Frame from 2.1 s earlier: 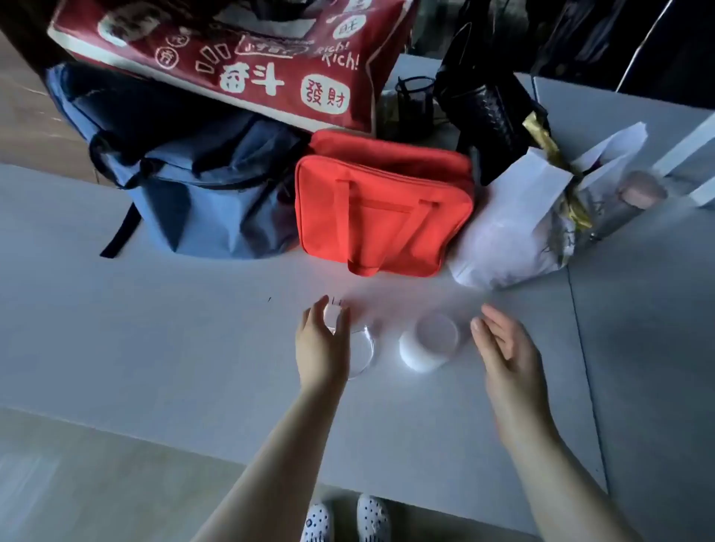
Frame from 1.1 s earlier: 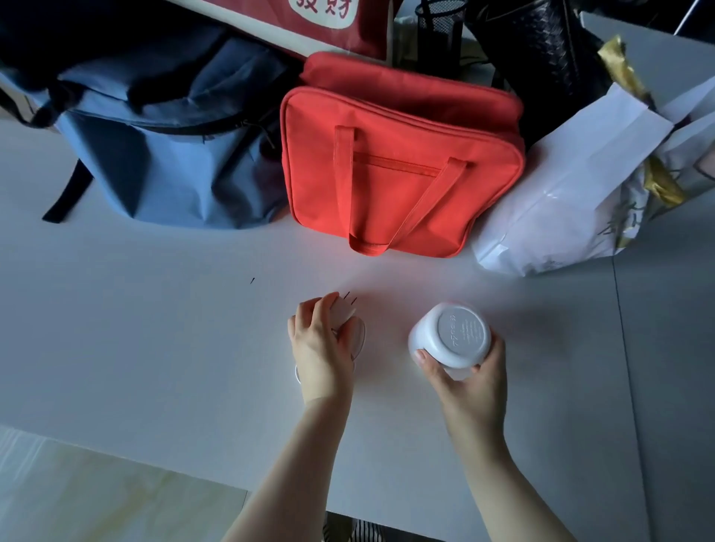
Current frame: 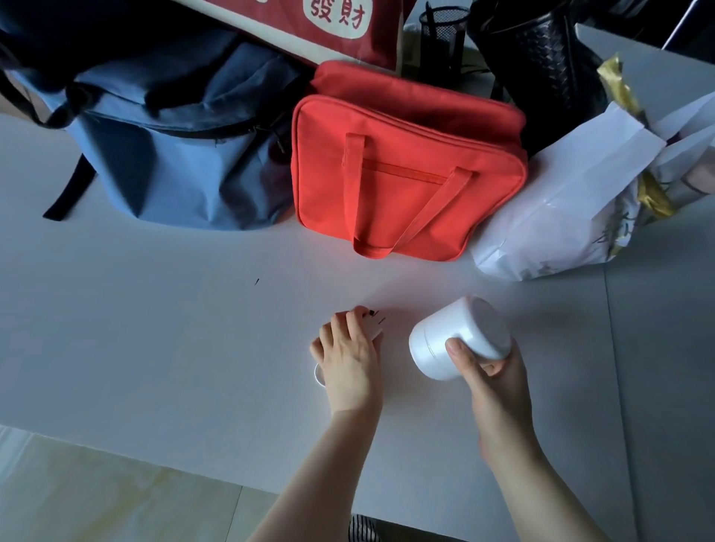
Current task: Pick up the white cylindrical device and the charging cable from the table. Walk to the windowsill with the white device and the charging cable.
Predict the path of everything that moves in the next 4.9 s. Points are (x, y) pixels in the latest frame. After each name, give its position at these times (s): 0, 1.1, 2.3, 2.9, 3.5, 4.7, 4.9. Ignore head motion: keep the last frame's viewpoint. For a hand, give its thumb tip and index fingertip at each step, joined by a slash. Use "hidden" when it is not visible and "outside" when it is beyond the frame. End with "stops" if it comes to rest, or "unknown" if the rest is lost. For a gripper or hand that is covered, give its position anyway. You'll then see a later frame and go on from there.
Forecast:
white cylindrical device: (458, 338) (278, 363) outside hidden hidden hidden hidden
white charging cable with plug adapter: (366, 333) (253, 345) outside hidden hidden hidden hidden
left hand: (376, 332)/(363, 318) (222, 276)/(282, 294) outside unknown
right hand: (452, 348)/(470, 323) (280, 346)/(291, 283) outside unknown

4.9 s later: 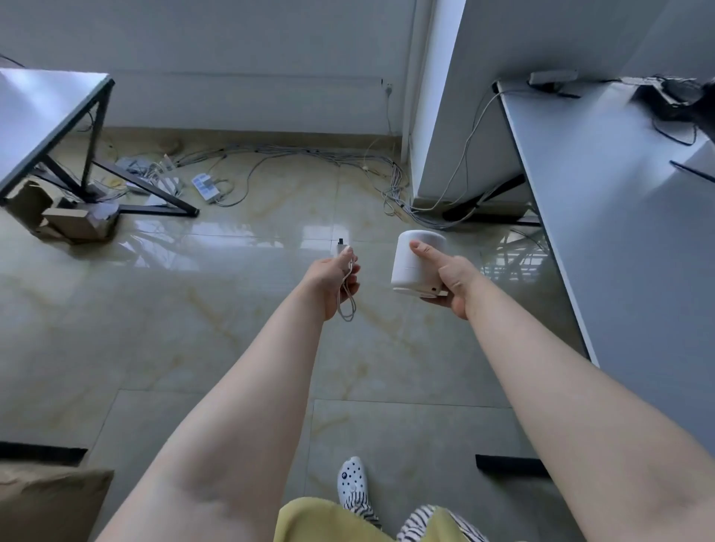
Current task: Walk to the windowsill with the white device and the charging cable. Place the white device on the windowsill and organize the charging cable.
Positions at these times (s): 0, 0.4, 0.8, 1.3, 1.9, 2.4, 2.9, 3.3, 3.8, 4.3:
white cylindrical device: (418, 264) (406, 205) (388, 135) (358, 79) (321, 28) (318, 5) outside outside outside outside
white charging cable with plug adapter: (345, 279) (339, 227) (334, 153) (315, 96) (287, 45) (286, 17) outside outside outside outside
left hand: (351, 249)/(359, 262) (345, 200)/(350, 211) (338, 129)/(344, 137) (318, 75)/(324, 82) (290, 29)/(294, 34) (288, 3)/(292, 7) outside outside outside outside
right hand: (410, 243)/(418, 259) (399, 186)/(409, 207) (381, 119)/(388, 142) (350, 64)/(361, 90) (317, 19)/(326, 40) outside/(320, 18) outside outside outside outside

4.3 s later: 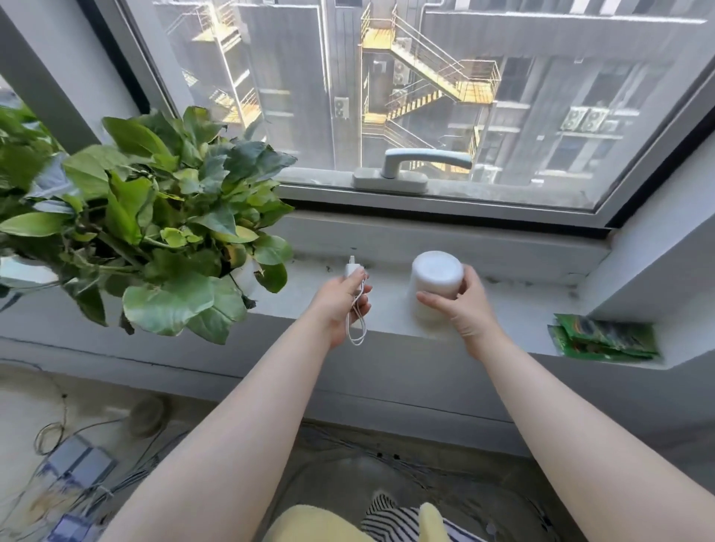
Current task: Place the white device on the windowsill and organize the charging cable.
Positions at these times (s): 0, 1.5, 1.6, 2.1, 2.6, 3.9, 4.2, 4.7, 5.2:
white charging cable with plug adapter: (356, 300) (351, 284) (351, 285) (354, 282) (350, 275) (345, 251) (344, 248) (351, 247) (352, 251)
left hand: (362, 268)/(369, 278) (348, 249)/(371, 262) (350, 249)/(372, 262) (343, 246)/(365, 259) (333, 224)/(348, 239) (362, 239)/(344, 238) (359, 239)/(341, 240) (346, 224)/(357, 232) (357, 220)/(361, 233)
right hand: (416, 298)/(439, 268) (359, 261)/(355, 279) (356, 259)/(353, 278) (374, 267)/(365, 260) (426, 279)/(413, 281) (426, 269)/(430, 291) (487, 227)/(473, 240) (386, 257)/(372, 266) (356, 274)/(368, 302)

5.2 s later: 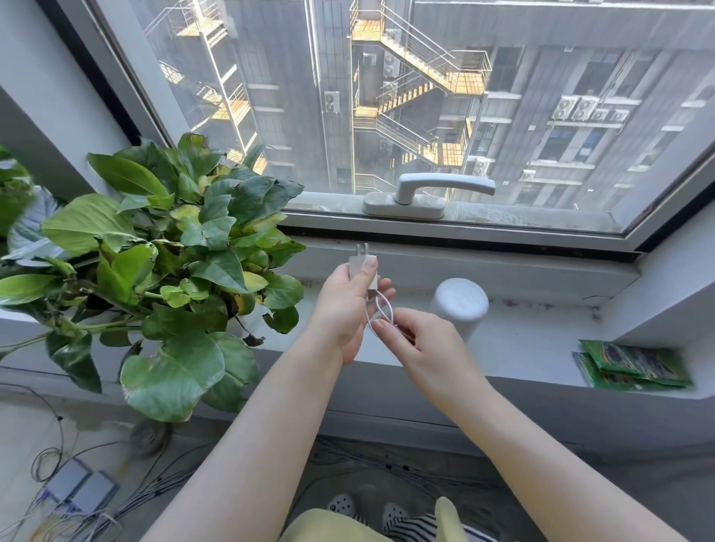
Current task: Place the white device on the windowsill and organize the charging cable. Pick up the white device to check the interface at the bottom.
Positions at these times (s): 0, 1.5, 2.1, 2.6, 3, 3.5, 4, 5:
white charging cable with plug adapter: (371, 293) (381, 312) (373, 314) (377, 320) (376, 321) (378, 319) (378, 315) (383, 299)
left hand: (373, 257)/(378, 271) (389, 285)/(390, 293) (360, 292)/(362, 292) (375, 297)/(366, 295) (372, 298)/(361, 296) (378, 299)/(365, 299) (376, 298)/(363, 301) (458, 295)/(446, 279)
right hand: (377, 320)/(392, 351) (386, 311)/(376, 323) (386, 320)/(383, 321) (391, 321)/(388, 321) (392, 319)/(398, 303) (388, 313)/(400, 295) (387, 313)/(403, 287) (473, 294)/(465, 283)

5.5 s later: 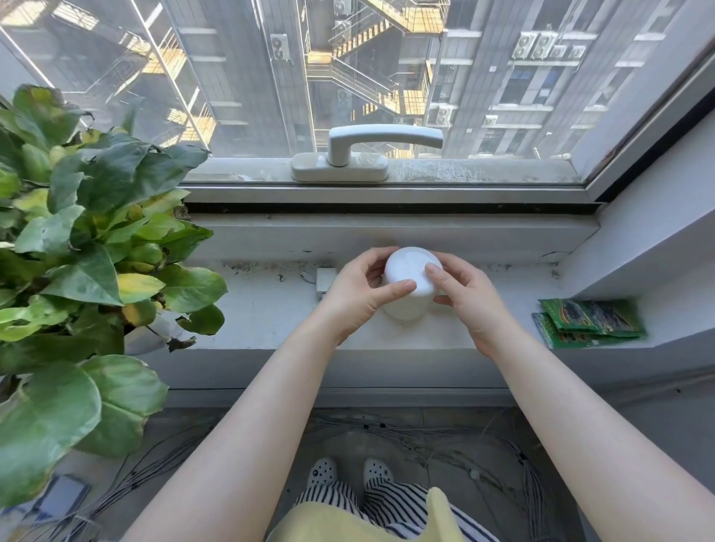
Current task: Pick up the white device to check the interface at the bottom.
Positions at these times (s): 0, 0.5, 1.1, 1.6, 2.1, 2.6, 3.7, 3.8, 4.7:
white cylindrical device: (410, 283) (416, 282) (417, 276) (405, 279) (402, 279) (410, 292) (397, 287) stops
left hand: (414, 288)/(402, 255) (418, 255)/(403, 254) (423, 282)/(385, 237) (410, 268)/(382, 253) (398, 246)/(388, 273) (416, 275)/(415, 273) (388, 278)/(383, 266) (389, 278)/(382, 267) (386, 277)/(380, 272)
right hand: (427, 265)/(416, 255) (422, 271)/(409, 252) (428, 253)/(407, 271) (427, 248)/(395, 276) (415, 287)/(402, 273) (433, 262)/(414, 254) (410, 271)/(401, 282) stops

